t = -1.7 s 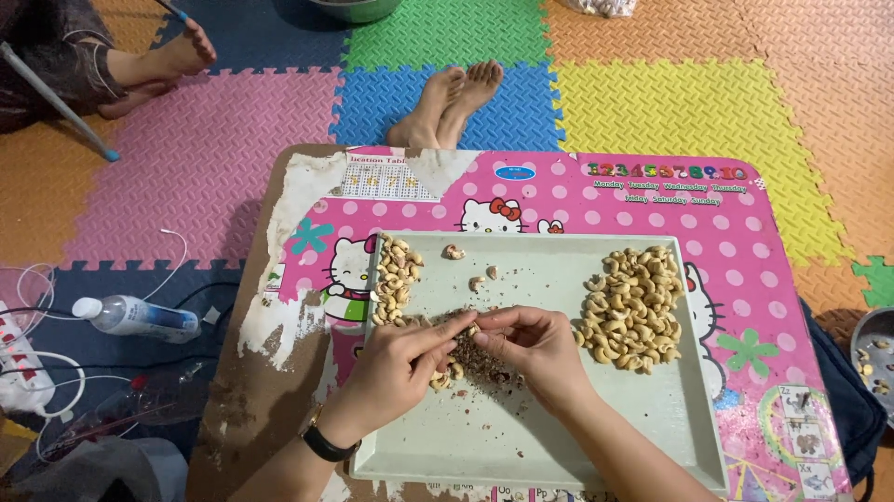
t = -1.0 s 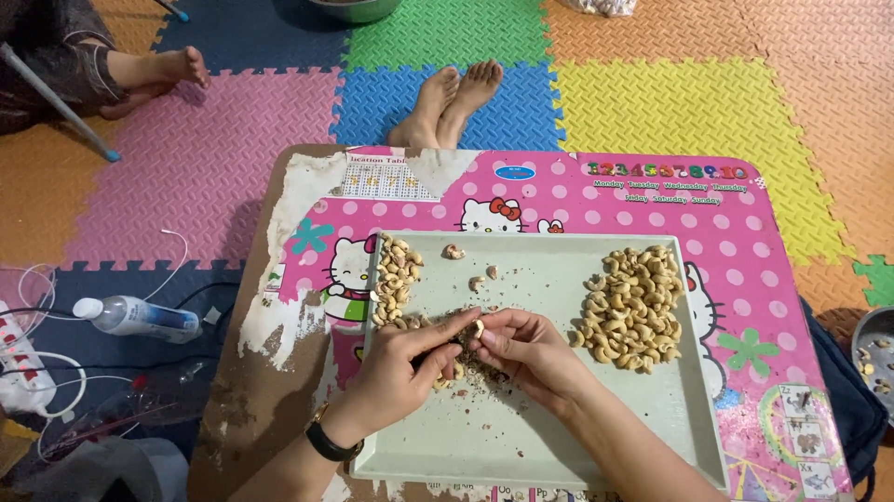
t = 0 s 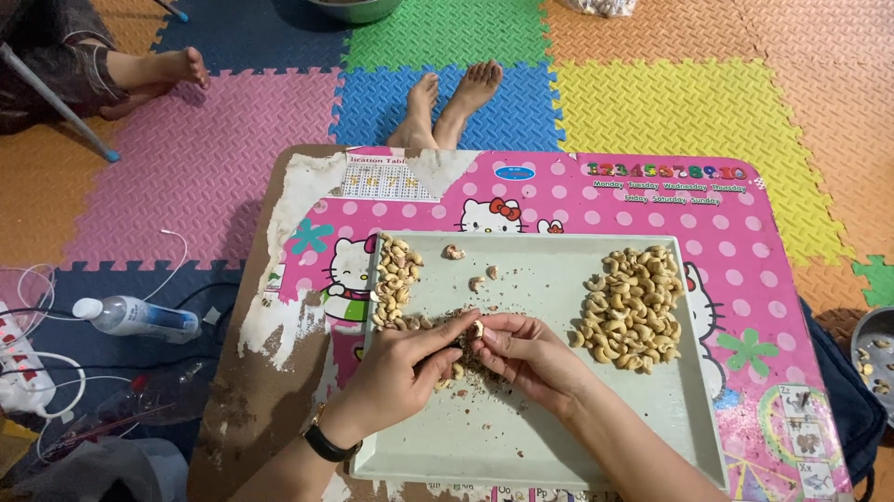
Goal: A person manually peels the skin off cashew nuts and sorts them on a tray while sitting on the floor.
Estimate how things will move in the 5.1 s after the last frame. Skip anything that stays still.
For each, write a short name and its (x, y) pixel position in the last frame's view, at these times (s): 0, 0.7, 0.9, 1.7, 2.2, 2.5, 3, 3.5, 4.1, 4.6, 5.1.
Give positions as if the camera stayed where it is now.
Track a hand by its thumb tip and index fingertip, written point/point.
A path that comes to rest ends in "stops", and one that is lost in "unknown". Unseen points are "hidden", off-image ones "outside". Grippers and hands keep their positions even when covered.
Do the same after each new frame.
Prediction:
left hand: (452, 356)/(478, 310) (451, 353)/(479, 314) (450, 358)/(479, 316) (443, 345)/(479, 307) (450, 351)/(479, 316) (451, 346)/(479, 314) (445, 346)/(477, 312) (446, 348)/(477, 310) (451, 347)/(475, 313) (440, 345)/(469, 307) (450, 341)/(454, 320)

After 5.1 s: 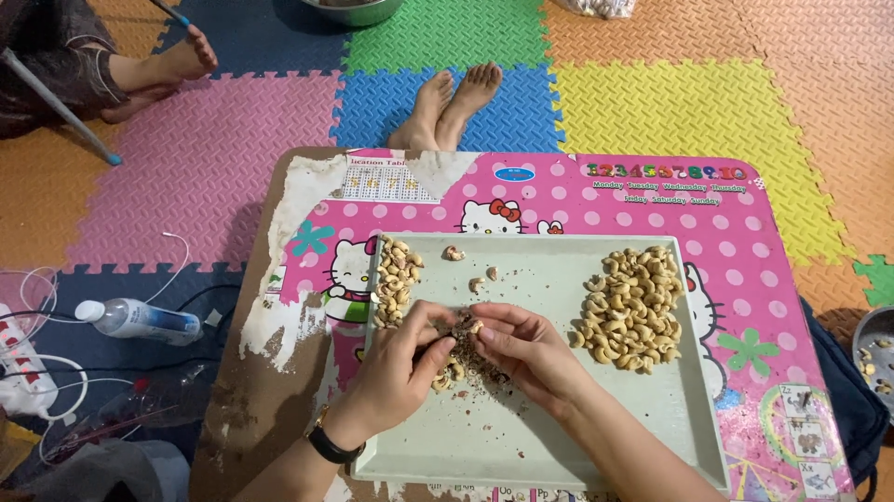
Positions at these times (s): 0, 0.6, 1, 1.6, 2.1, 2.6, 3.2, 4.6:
left hand: (447, 341)/(452, 321) (446, 355)/(478, 313) (441, 356)/(479, 315) (447, 357)/(480, 316) (443, 352)/(478, 323) (448, 353)/(480, 312) (441, 350)/(474, 314) (443, 353)/(476, 325)

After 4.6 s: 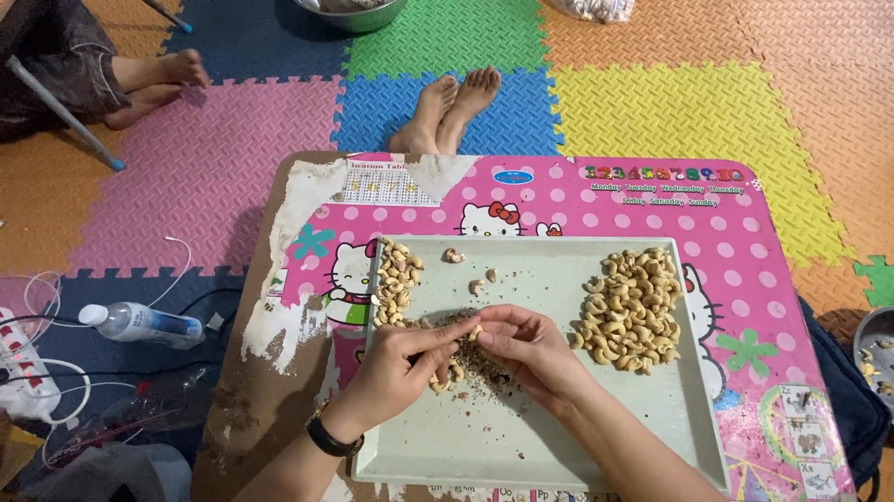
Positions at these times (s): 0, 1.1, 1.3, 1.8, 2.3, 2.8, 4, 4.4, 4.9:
left hand: (442, 353)/(476, 325) (444, 354)/(477, 314) (445, 351)/(476, 312) (448, 353)/(477, 314) (435, 358)/(477, 320) (444, 341)/(466, 309) (445, 350)/(471, 309) stops

